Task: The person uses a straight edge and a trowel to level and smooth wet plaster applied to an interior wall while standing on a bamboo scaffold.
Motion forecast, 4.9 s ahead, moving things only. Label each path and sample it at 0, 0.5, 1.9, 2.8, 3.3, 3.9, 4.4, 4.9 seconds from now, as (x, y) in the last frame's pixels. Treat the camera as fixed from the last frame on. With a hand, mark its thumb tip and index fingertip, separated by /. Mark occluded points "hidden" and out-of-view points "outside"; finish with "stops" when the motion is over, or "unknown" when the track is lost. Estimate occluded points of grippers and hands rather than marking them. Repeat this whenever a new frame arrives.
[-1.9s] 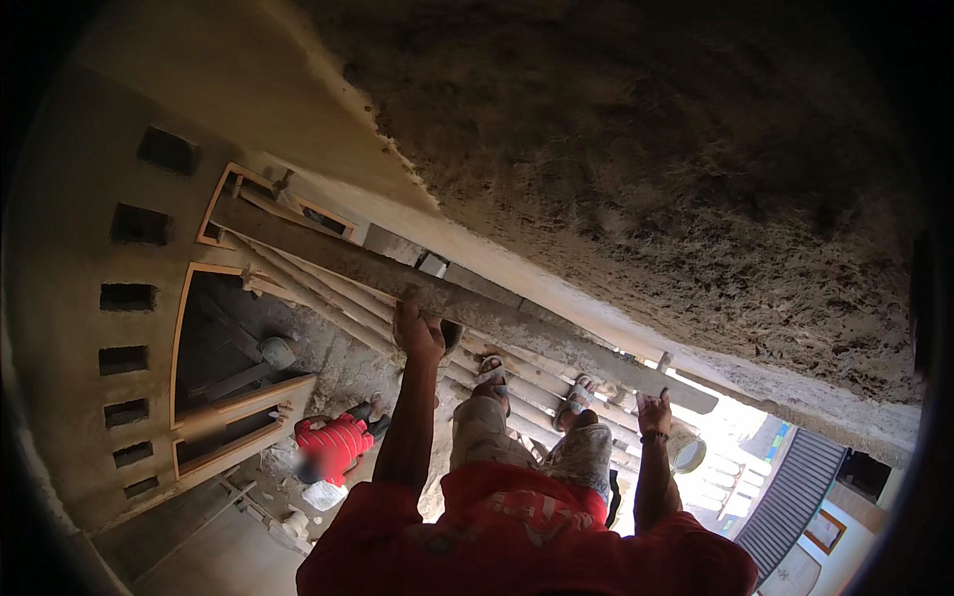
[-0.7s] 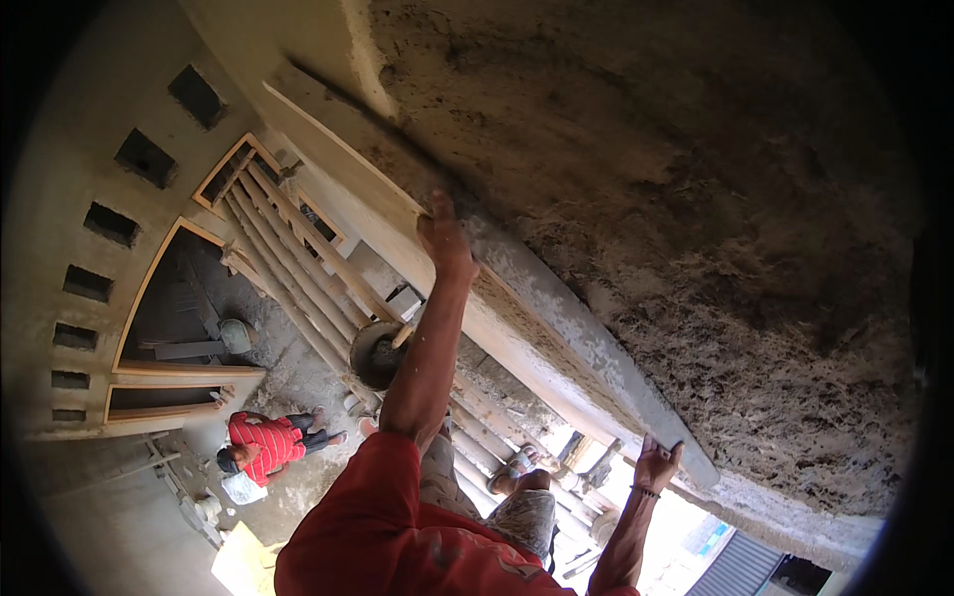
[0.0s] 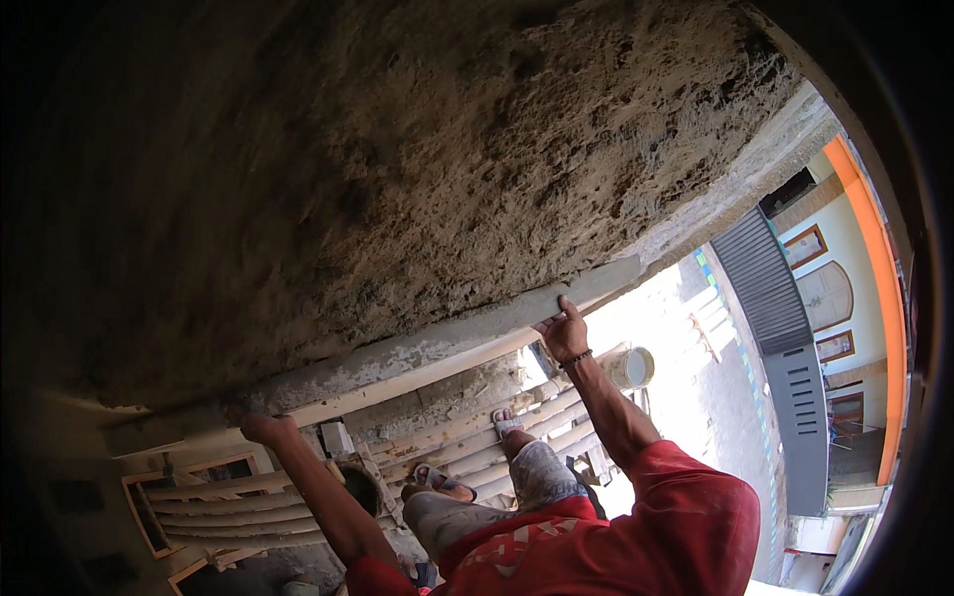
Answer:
long metal straight edge: (385, 365) (408, 340) (464, 300) (434, 285) (330, 253) (268, 331) (299, 440) (297, 464)
left hand: (234, 401)/(236, 388) (241, 384)/(247, 374) (248, 384)/(224, 373) (165, 399)/(158, 387) (182, 345)/(135, 320) (138, 388)/(144, 383) (232, 471)/(225, 453) (227, 509)/(222, 481)
right hand: (567, 298)/(554, 296) (633, 261)/(610, 254) (714, 211)/(692, 204) (685, 218)/(666, 213) (763, 158)/(777, 149) (738, 179)/(714, 164) (651, 295)/(626, 288) (606, 342)/(590, 349)

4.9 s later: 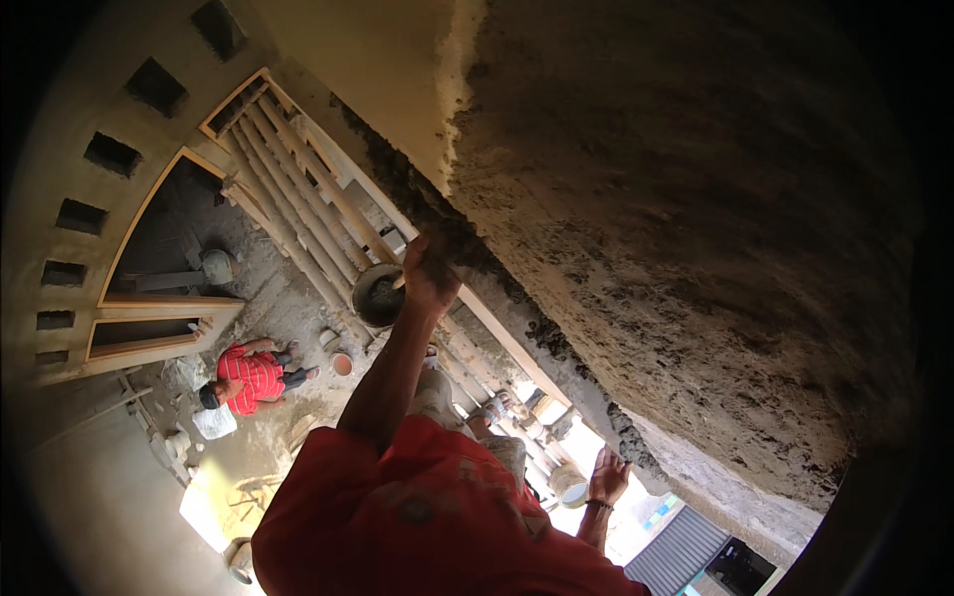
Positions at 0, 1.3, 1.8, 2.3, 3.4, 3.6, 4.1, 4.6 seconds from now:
long metal straight edge: (477, 276) (255, 379) (230, 435) (218, 393) (304, 358) (301, 363) (270, 381) (243, 402)
left hand: (424, 232)/(454, 220) (122, 406)/(126, 376) (159, 487)/(152, 474) (274, 377)/(257, 370) (248, 424)/(221, 390) (240, 429)/(217, 392) (265, 393)/(236, 386) (266, 402)/(243, 383)
right hand: (634, 462)/(625, 453) (423, 357)/(409, 360) (367, 338)/(361, 350) (482, 340)/(475, 343) (407, 277)/(405, 264) (403, 292)/(404, 287) (411, 313)/(406, 299) (402, 322)/(402, 306)

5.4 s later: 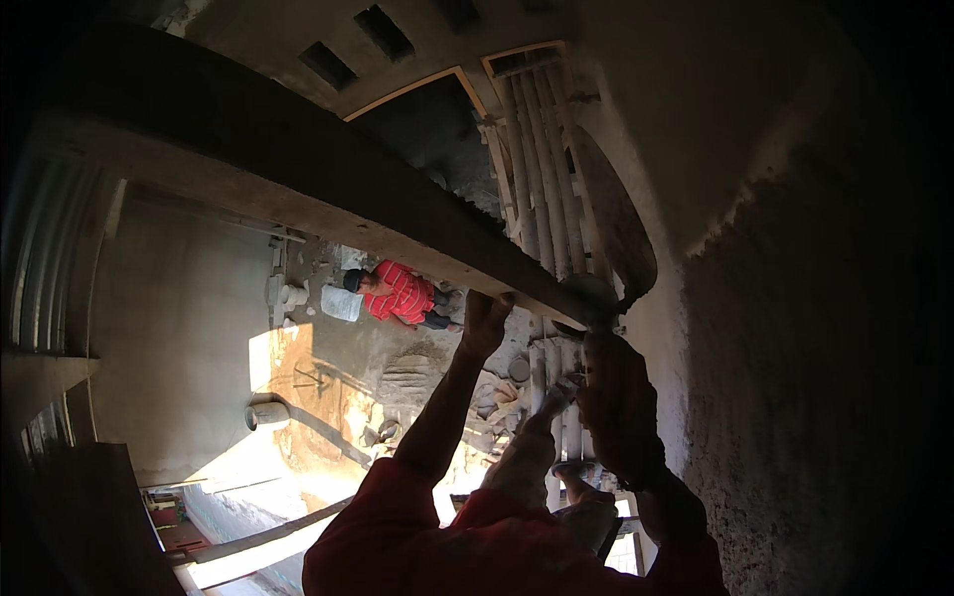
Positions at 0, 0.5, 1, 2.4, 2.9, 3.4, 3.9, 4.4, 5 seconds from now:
long metal straight edge: (373, 209) (388, 306) (459, 299) (534, 303) (491, 359) (658, 368) (716, 430) (753, 386) (751, 423)
wooden-handled trowel: (614, 261) (536, 307) (598, 332) (601, 317) stops
left hand: (503, 299)/(500, 269) (497, 340)/(494, 318) (440, 322)/(443, 298) (305, 307)/(325, 184) (432, 307)/(476, 220) (661, 342)/(659, 332) (722, 392)/(715, 394) (759, 320)/(749, 336) (764, 380)/(753, 391)
right hand: (584, 397)/(595, 339) (520, 411)/(532, 368) (584, 352)/(587, 337) (593, 368)/(586, 378) (660, 470)/(650, 451) outside/(676, 590) outside outside outside

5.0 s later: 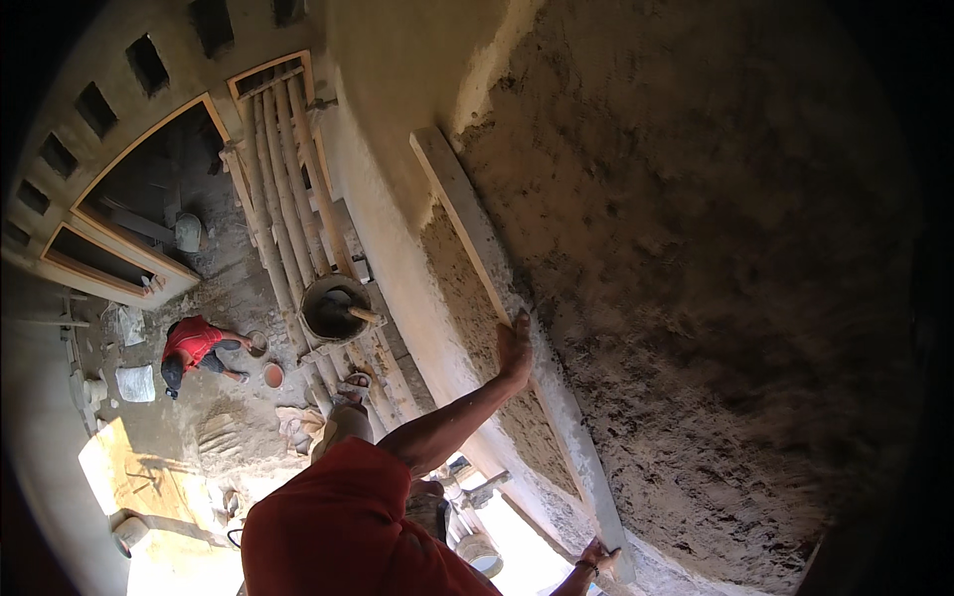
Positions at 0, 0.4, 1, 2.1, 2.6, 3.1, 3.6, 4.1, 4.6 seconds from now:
long metal straight edge: (537, 355) (560, 267) (524, 342) (511, 337) (515, 301) (524, 337) (525, 310) (524, 342) (540, 303)
left hand: (525, 310)/(519, 325) (538, 183)/(523, 203) (508, 295)/(502, 307) (502, 296)/(493, 304) (493, 224)/(484, 236) (520, 293)/(506, 305) (509, 243)/(497, 253) (525, 309)/(514, 311) (530, 237)/(515, 234)
right hand: (622, 548)/(618, 535) (637, 526)/(632, 510) (622, 541)/(615, 528) (613, 534)/(607, 522) (617, 516)/(610, 501) (615, 537)/(610, 524) (621, 528)/(616, 513) (615, 545)/(611, 531) (633, 534)/(628, 518)

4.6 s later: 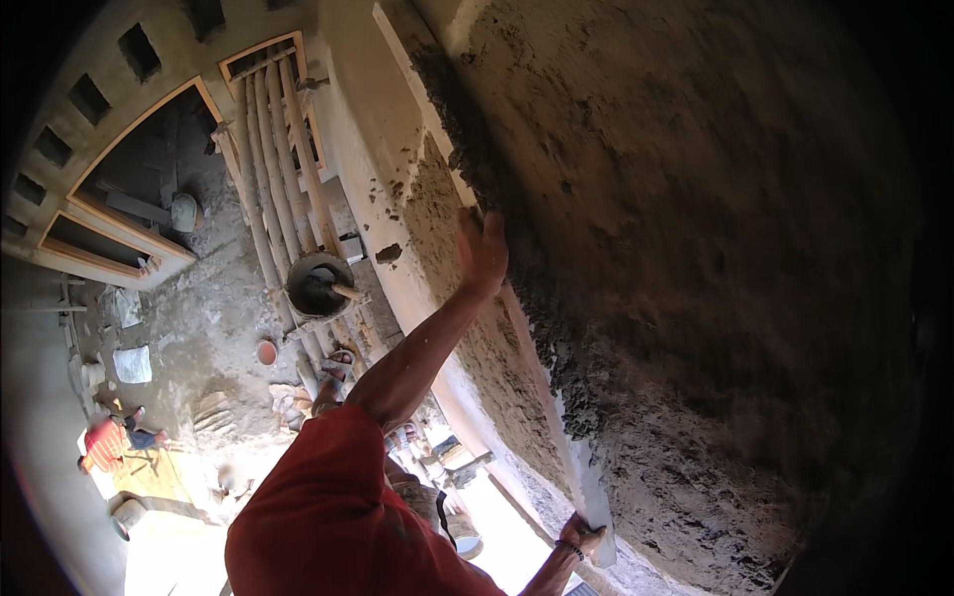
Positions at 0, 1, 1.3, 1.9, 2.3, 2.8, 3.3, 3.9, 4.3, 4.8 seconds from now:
long metal straight edge: (514, 283) (476, 362) (424, 358) (276, 339) (212, 368) (205, 399) (183, 415) (156, 390) (188, 329) (188, 332)
left hand: (496, 214)/(483, 211) (453, 328)/(447, 333) (393, 325)/(390, 326) (203, 284)/(214, 277) (149, 345)/(154, 344) (137, 454)/(125, 458) (123, 479)/(112, 480) (94, 412)/(89, 388) (121, 362)/(116, 342) (130, 363)/(120, 346)
right hand: (609, 526)/(605, 510) (602, 570)/(595, 557) (569, 556)/(558, 543) (470, 475)/(459, 464) (390, 427)/(396, 411) (346, 307)/(335, 315) (294, 312)/(293, 325) (294, 306)/(293, 317) (346, 292)/(351, 290) (351, 296)/(354, 294)

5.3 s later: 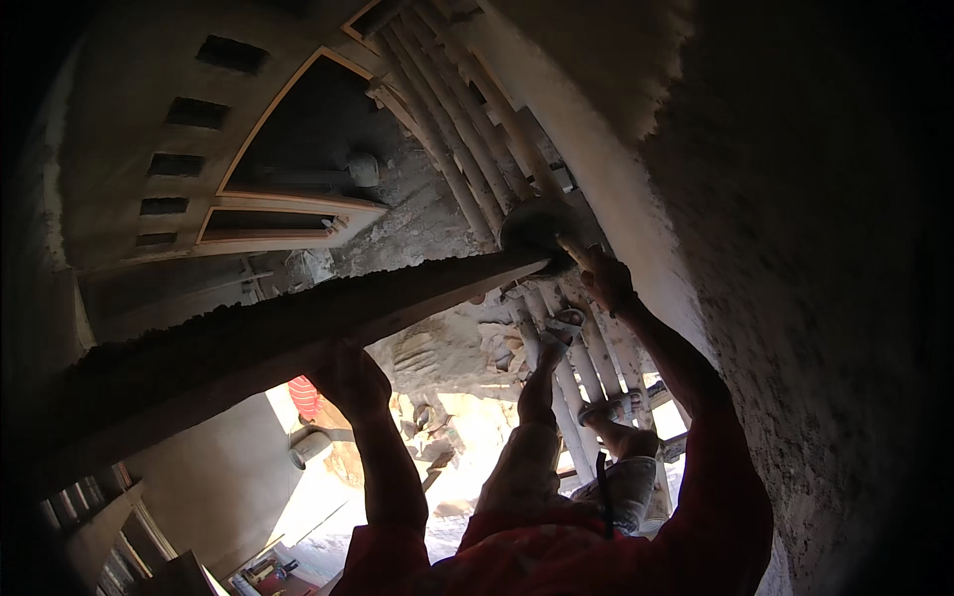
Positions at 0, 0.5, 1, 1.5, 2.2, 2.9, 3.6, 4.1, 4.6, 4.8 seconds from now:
long metal straight edge: (313, 325) (169, 313) (214, 306) (267, 315) (328, 295) (346, 411) (673, 288) (710, 270) (715, 267) (714, 260)
wooden-handled trowel: (560, 241) (566, 202) (247, 344) (538, 270) (551, 240) stops
left hand: (340, 340)/(307, 323) (381, 305)/(359, 282) (423, 310)/(400, 296) (376, 315)/(323, 291) (302, 317)/(265, 302) (142, 489)/(144, 356) (679, 304)/(673, 288) (703, 283)/(698, 266) (710, 281)/(704, 262) (711, 279)/(706, 260)
right hand: (591, 274)/(594, 250) (577, 271)/(583, 256) (468, 538)/(414, 479) (567, 302)/(565, 272) (559, 255)/(568, 231) (636, 383)/(618, 366) (724, 507)/(725, 498) (734, 474)/(738, 476) stops

